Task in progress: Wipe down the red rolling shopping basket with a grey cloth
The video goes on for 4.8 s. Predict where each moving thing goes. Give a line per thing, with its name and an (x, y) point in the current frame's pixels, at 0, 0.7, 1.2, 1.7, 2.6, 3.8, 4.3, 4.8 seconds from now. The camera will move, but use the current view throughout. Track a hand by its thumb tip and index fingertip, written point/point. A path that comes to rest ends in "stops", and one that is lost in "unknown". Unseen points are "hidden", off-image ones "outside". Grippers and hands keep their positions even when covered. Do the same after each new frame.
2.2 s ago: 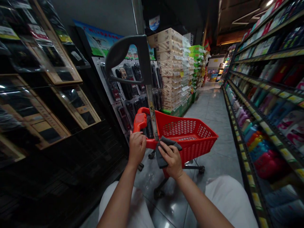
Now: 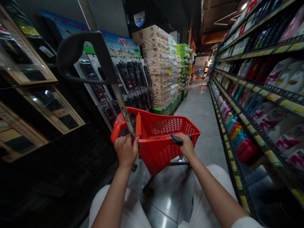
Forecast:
red rolling shopping basket: (156, 138) (161, 135) (165, 130) (165, 138) (168, 140) (168, 136) (168, 140) (168, 145)
grey cloth: (180, 139) (161, 141) (161, 144) (166, 136) (149, 135) (145, 124) (145, 128) (147, 127)
left hand: (138, 137)/(133, 139) (145, 135)/(140, 138) (148, 138)/(144, 139) (146, 144)/(143, 139) (144, 146)/(142, 140) (143, 147)/(142, 140) (139, 150)/(141, 141) (130, 154)/(114, 143)
right hand: (179, 145)/(171, 136) (164, 145)/(157, 136) (163, 151)/(155, 137) (170, 140)/(160, 133) (152, 134)/(142, 134) (148, 126)/(140, 125) (149, 130)/(141, 129) (148, 129)/(139, 126)

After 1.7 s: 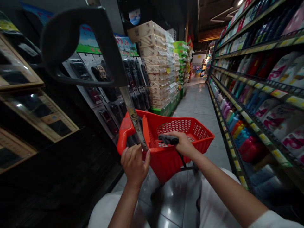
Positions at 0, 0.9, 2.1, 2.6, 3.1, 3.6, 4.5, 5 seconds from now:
red rolling shopping basket: (169, 142) (171, 144) (172, 140) (172, 145) (172, 150) (167, 150) stops
grey cloth: (170, 139) (150, 139) (146, 126) (146, 131) (148, 131) (126, 135) (123, 129) (119, 131)
left hand: (148, 150)/(144, 145) (146, 152)/(144, 146) (145, 153)/(143, 146) (141, 157)/(142, 147) (131, 162)/(112, 151) (130, 161)/(113, 152) stops
right hand: (174, 144)/(162, 137) (153, 137)/(143, 138) (148, 128)/(141, 128) (150, 133)/(142, 132) (149, 133)/(139, 130) (132, 141)/(121, 139) (126, 132)/(120, 133) (124, 134)/(116, 136)

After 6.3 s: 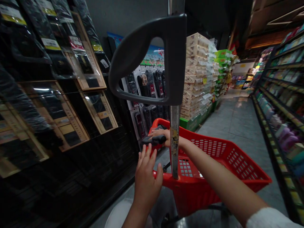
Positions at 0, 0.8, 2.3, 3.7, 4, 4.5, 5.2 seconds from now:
grey cloth: (154, 139) hidden (177, 150) (198, 188) (180, 181) (177, 187) (187, 194)
left hand: (157, 164)/(158, 149) (155, 165)/(160, 154) (157, 163)/(161, 154) (154, 157)/(160, 154) (154, 156)/(160, 153) stops

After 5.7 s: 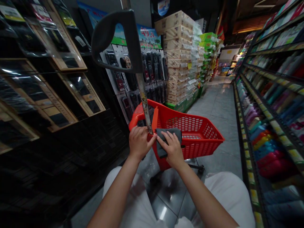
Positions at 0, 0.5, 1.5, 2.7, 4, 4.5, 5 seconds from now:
red rolling shopping basket: (176, 133) (174, 132) (176, 127) (171, 127) (174, 143) (173, 146) (172, 145)
grey cloth: (168, 141) (172, 140) (206, 132) (173, 132) (144, 133) (151, 121) (136, 117)
left hand: (155, 135)/(152, 132) (154, 135)/(151, 133) (163, 131)/(156, 127) (156, 133)/(149, 130) (130, 142)/(129, 145) stops
right hand: (168, 148)/(159, 136) (172, 149)/(165, 133) (200, 137)/(198, 129) (175, 135)/(167, 131) (148, 139)/(137, 132) (156, 127)/(147, 120) (140, 126)/(127, 117)

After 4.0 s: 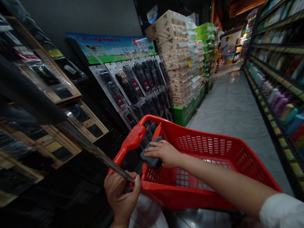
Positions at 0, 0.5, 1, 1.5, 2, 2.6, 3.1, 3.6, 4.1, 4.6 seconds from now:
red rolling shopping basket: (192, 168) (192, 174) (189, 172) (188, 172) (186, 169) (185, 170) (185, 173) (193, 174) (189, 168) (187, 168)
grey cloth: (152, 154) (159, 136) (140, 137) (139, 132) (152, 118) (155, 122) (155, 119) (176, 128) (160, 122) (186, 137)
left hand: (136, 175)/(136, 178) (134, 178)/(134, 180) (133, 176)/(134, 178) (133, 176)/(134, 178) (133, 175)/(134, 177) (134, 175)/(134, 176) (134, 176)/(135, 178) (163, 162)/(166, 153) (151, 158)/(154, 143) (147, 162)/(154, 147)
right hand: (159, 161)/(144, 154) (165, 143)/(154, 136) (147, 146)/(130, 139) (144, 138)/(131, 135) (155, 120)/(151, 118) (157, 126)/(152, 123) (159, 122)/(155, 116) (181, 131)/(175, 124) (164, 125)/(159, 117) (192, 136)/(186, 128)

